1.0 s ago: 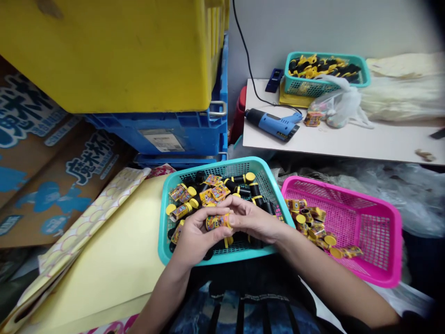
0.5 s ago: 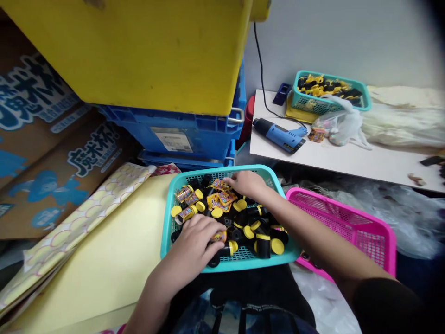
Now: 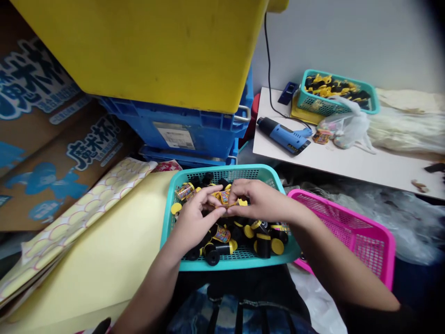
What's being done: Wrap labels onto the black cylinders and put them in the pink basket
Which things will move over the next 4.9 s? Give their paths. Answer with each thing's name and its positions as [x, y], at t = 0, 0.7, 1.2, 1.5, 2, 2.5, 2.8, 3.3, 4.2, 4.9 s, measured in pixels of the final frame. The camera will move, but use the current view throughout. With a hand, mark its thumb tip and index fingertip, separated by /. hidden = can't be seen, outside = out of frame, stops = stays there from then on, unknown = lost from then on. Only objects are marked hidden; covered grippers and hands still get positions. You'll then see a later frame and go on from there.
orange printed label sleeve: [221, 198] [234, 200] [224, 202] [233, 208] [237, 212] [232, 218] [232, 216] [231, 220] [209, 224] hidden
black cylinder with yellow cap: hidden hidden [255, 223] [262, 203] [252, 213] [241, 217] [237, 217] [236, 219] [210, 224] hidden
left hand: [221, 206]/[219, 186] [237, 203]/[220, 185] [218, 203]/[215, 200] [226, 210]/[224, 207] [234, 214]/[236, 207] [243, 225]/[238, 208] [245, 221]/[239, 209] [245, 225]/[239, 211] [217, 227]/[216, 217] [236, 207]/[234, 201]
right hand: [229, 210]/[232, 206] [244, 198]/[244, 209] [254, 231]/[247, 218] [273, 210]/[264, 196] [257, 219]/[253, 206] [254, 214]/[236, 207] [251, 214]/[237, 211] [248, 213]/[236, 211] [233, 192]/[243, 199] [237, 205]/[242, 206]

